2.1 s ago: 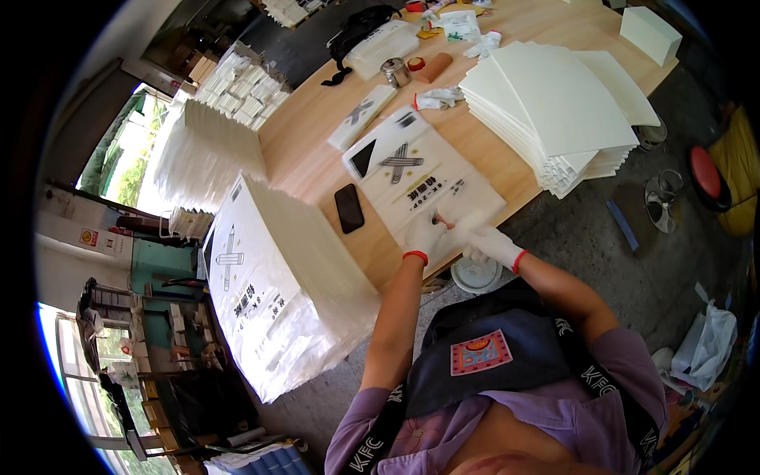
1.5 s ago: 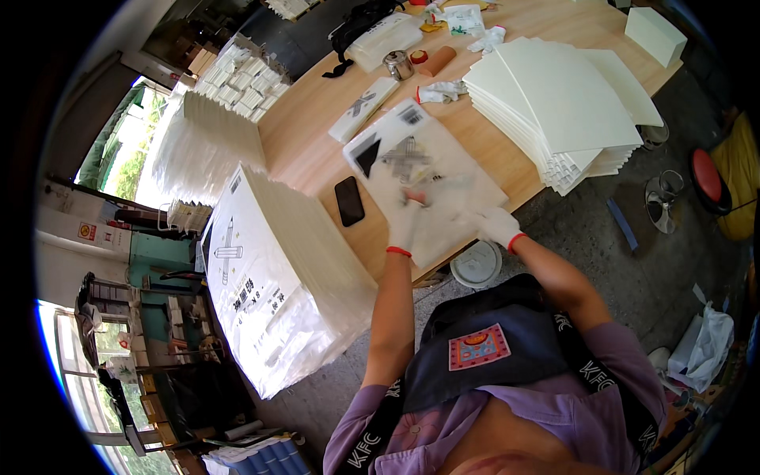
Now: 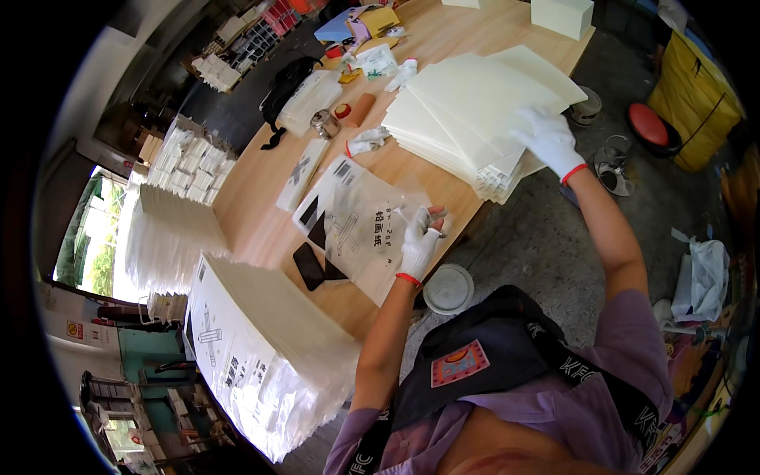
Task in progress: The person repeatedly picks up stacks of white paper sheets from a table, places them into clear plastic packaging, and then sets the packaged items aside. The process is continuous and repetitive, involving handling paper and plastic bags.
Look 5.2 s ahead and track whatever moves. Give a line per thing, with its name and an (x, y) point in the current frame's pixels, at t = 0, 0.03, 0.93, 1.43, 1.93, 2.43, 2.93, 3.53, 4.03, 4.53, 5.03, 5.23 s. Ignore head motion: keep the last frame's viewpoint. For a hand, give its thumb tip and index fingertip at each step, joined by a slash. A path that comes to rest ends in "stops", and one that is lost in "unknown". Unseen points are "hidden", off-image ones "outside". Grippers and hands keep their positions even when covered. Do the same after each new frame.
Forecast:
clear printed plastic bag: (374, 228) (374, 229) (392, 222) (390, 227) (379, 242) (341, 241) (354, 220) (388, 251) (419, 285) (400, 259) (284, 309) (207, 351)
stack of white paper sheets: (487, 107) (484, 107) (479, 111) (477, 179) (453, 189) (445, 237) (431, 233) (420, 270) (415, 281) (394, 251) (277, 302) (201, 342)
left hand: (439, 219)/(440, 208) (439, 219)/(440, 208) (466, 164)/(468, 167) (441, 218)/(450, 213) (461, 253)/(443, 216) (356, 245)/(357, 222) (423, 254)/(433, 225) (407, 300)/(404, 298) (428, 369)/(421, 376) (410, 354)/(408, 358) (295, 400)/(287, 399) (211, 445)/(210, 442)
right hand: (516, 128)/(525, 110) (521, 121)/(531, 103) (547, 118)/(553, 99) (495, 257)/(480, 232) (453, 219)/(453, 206) (465, 254)/(471, 242) (417, 246)/(412, 239) (449, 238)/(453, 232) (511, 313)/(516, 309) (495, 262)/(496, 266) (375, 299)/(365, 304) (267, 334)/(288, 341)

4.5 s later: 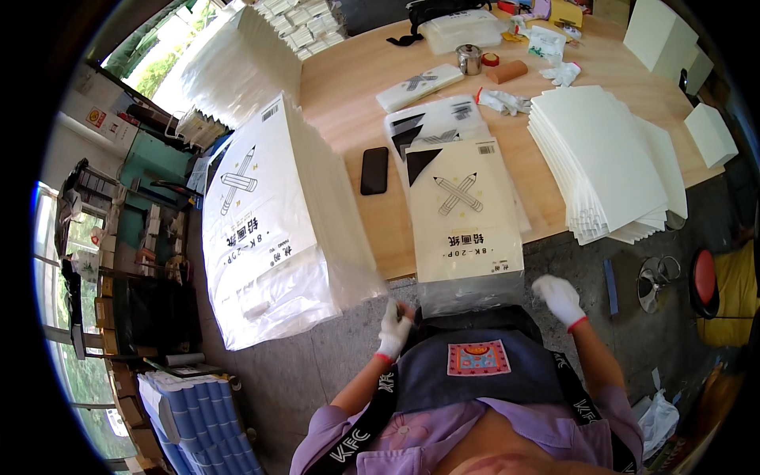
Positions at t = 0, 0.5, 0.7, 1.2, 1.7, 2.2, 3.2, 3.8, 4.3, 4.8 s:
clear printed plastic bag: (464, 222) (348, 199) (235, 192) (254, 216) stops
stack of white paper sheets: (464, 211) (343, 187) (233, 180) (253, 202) stops
clear printed plastic bag: (442, 131) (442, 131) (442, 131) (442, 131) (485, 184) (486, 186) (524, 221) (511, 197) (505, 201) (504, 216)
stack of white paper sheets: (600, 152) (600, 152) (600, 152) (600, 152) (600, 152) (600, 152) (600, 152) (601, 155) (559, 207) (562, 216)
left hand: (412, 309)/(407, 311) (310, 306)/(302, 300) (170, 296)/(172, 291) (426, 296)/(424, 292) (485, 238)/(481, 233) (486, 252)/(482, 245) (527, 249)/(543, 238) (517, 223)/(523, 218) (524, 211)/(530, 203) (525, 232)/(523, 197)
right hand: (539, 286)/(535, 289) (434, 246)/(417, 243) (314, 214)/(329, 235) (452, 303)/(458, 300) (506, 292)/(505, 296) (502, 275)/(501, 281) (499, 241)/(500, 236) (610, 230)/(609, 215) (585, 261)/(589, 245) (573, 257)/(576, 242)

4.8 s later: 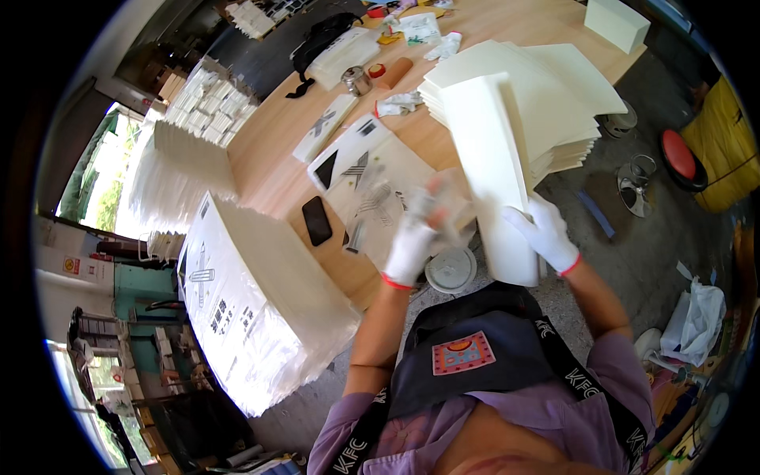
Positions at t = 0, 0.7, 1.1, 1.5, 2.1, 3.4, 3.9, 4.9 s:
clear printed plastic bag: (398, 216) (363, 187) (381, 203) (401, 219) (410, 250) (212, 302) (220, 309) (220, 309)
stack of white paper sheets: (493, 178) (439, 221) (417, 228) (426, 245) (419, 256) (204, 288) (216, 298) (216, 298)
clear printed plastic bag: hidden hidden hidden hidden (367, 202) (367, 202) (367, 202) (380, 193)
left hand: (445, 215)/(435, 183) (418, 261)/(424, 248) (422, 239)/(423, 231) (383, 287)/(376, 282) (410, 338)/(408, 344) (199, 407)/(197, 396) (378, 339)/(378, 333) (400, 213)/(403, 214)
right hand: (509, 213)/(508, 196) (439, 224)/(435, 221) (438, 259)/(433, 238) (471, 222)/(479, 220) (513, 285)/(517, 280) (291, 273)/(297, 282) (387, 327)/(393, 312) (409, 212)/(409, 217)

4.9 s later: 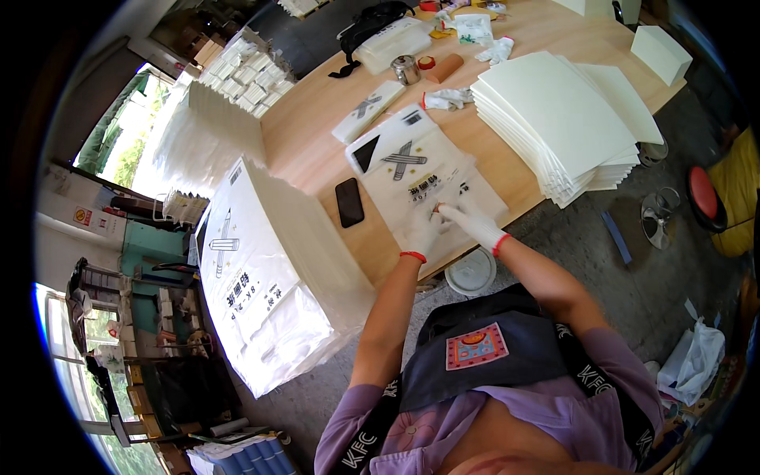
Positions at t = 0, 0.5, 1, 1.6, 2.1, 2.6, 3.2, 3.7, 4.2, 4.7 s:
clear printed plastic bag: (425, 184) (429, 182) (442, 197) (450, 188) (441, 199) (409, 206) (430, 193) (433, 225) (437, 234) (443, 233)
stack of white paper sheets: (556, 113) (556, 113) (556, 113) (555, 131) (527, 186) (496, 231) (448, 208) (447, 241) (440, 228) (442, 220)
left hand: (437, 208)/(439, 209) (452, 192)/(456, 174) (494, 226)/(498, 213) (515, 176)/(524, 172) (520, 250)/(511, 202) (464, 233)/(459, 195) (484, 230)/(492, 215) (420, 302)/(415, 303) (429, 312)/(422, 313) (425, 289)/(424, 293)
right hand: (448, 208)/(445, 213) (471, 208)/(469, 211) (499, 226)/(496, 218) (548, 208)/(553, 198) (533, 214)/(532, 199) (516, 249)/(527, 242) (462, 235)/(458, 217) (519, 262)/(524, 259) (518, 285)/(526, 284) (506, 247)/(500, 245)

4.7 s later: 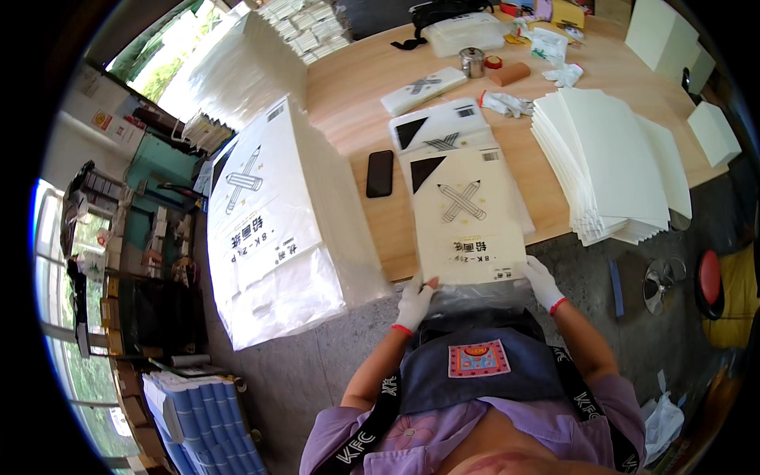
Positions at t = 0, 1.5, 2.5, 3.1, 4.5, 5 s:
clear printed plastic bag: (468, 232) (256, 221) stops
stack of white paper sheets: (468, 218) (254, 208) stops
clear printed plastic bag: (445, 134) (458, 180) (465, 181) (482, 186) (467, 188) (496, 192)
stack of white paper sheets: (609, 154) (609, 154) (609, 154) (609, 154) (542, 207) (510, 241)
left hand: (432, 281)/(429, 284) (473, 227)/(468, 226) (489, 195)/(492, 189) (518, 234)/(522, 226) (469, 168)/(476, 153) (493, 295)/(516, 291)
right hand: (521, 265)/(515, 261) (494, 296)/(493, 304) (504, 218)/(500, 225) (534, 232)/(540, 223) (571, 267)/(578, 265) (525, 230)/(516, 222)

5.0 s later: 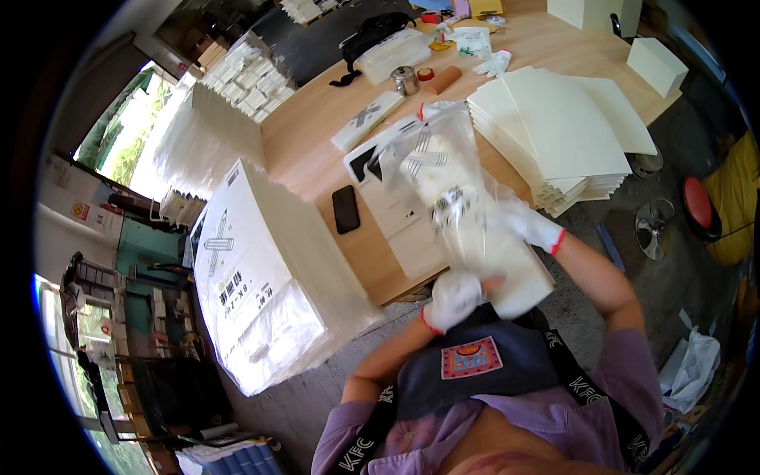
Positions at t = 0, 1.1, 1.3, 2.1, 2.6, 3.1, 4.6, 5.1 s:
clear printed plastic bag: (451, 196) (442, 252) (441, 253) (411, 195) (241, 276) stops
stack of white paper sheets: (481, 237) (445, 256) (441, 250) (377, 231) (235, 264) stops
clear printed plastic bag: hidden (408, 196) (408, 196) (408, 196) (408, 196) (408, 196) (467, 219) (437, 196)
left hand: (473, 291)/(492, 281) (424, 332)/(416, 337) (426, 330)/(417, 332) (392, 307)/(384, 316) (236, 367)/(235, 362) (435, 265)/(430, 265) (514, 267)/(525, 258) (475, 217)/(478, 210)
right hand: (487, 222)/(478, 218) (521, 309)/(529, 307) (518, 310)/(523, 307) (450, 267)/(436, 266) (286, 263)/(323, 267) (469, 286)/(473, 299) (437, 220)/(440, 218) (543, 177)/(550, 169)

